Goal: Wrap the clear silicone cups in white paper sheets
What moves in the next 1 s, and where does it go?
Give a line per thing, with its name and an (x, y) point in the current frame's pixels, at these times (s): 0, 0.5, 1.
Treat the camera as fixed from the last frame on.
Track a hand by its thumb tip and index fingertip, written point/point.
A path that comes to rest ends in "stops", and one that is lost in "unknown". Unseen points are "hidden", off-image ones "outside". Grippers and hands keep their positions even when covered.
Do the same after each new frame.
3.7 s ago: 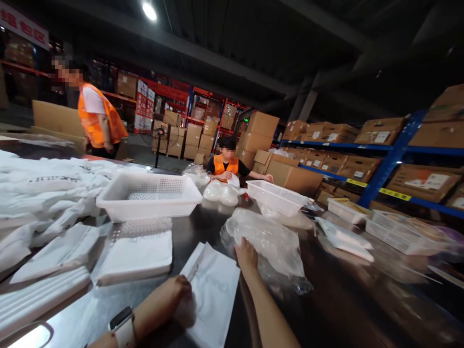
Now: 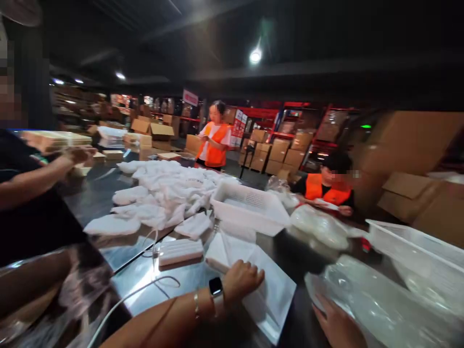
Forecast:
white paper wrapper: (265, 290) (288, 335) (280, 303)
clear silicone cup: hidden (356, 312) (274, 328)
left hand: (266, 284)/(270, 280) (271, 320)/(268, 326) (264, 312)/(284, 296)

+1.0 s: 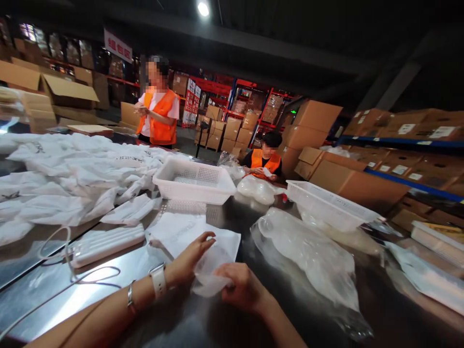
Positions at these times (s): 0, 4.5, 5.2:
white paper wrapper: (216, 251) (235, 255) (232, 251)
left hand: (203, 264)/(219, 245) (223, 256)/(215, 266) (219, 271)/(211, 275)
right hand: (226, 283)/(220, 282) (265, 279)/(262, 281) (210, 272)/(207, 273)

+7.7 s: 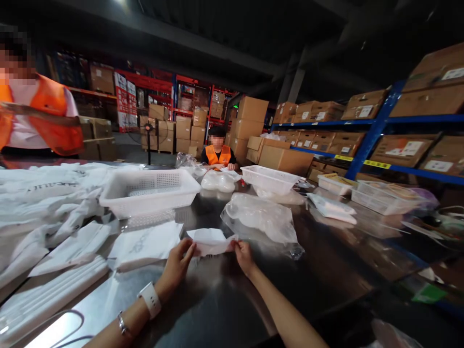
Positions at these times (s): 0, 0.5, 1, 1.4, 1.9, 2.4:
white paper wrapper: (212, 242) (210, 247) (207, 252) (214, 247) (209, 249) (143, 196)
left hand: (198, 243)/(196, 249) (193, 238)/(191, 245) (185, 247)/(187, 250) (208, 261)/(214, 248) (204, 243)/(194, 231) (159, 213)/(163, 208)
right hand: (230, 240)/(226, 247) (225, 237)/(232, 249) (222, 239)/(231, 250) (225, 239)/(220, 233) (211, 238)/(207, 234) (223, 223)/(212, 226)

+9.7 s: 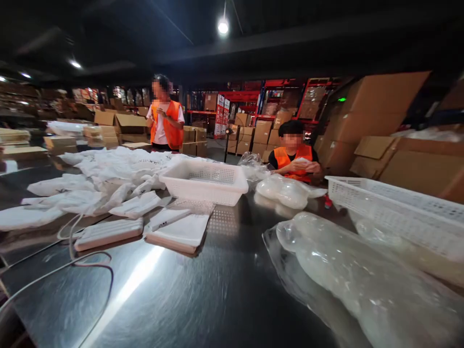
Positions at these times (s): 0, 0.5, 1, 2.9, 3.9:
water bottle with blue lid: hidden hidden outside (168, 286) (118, 335)

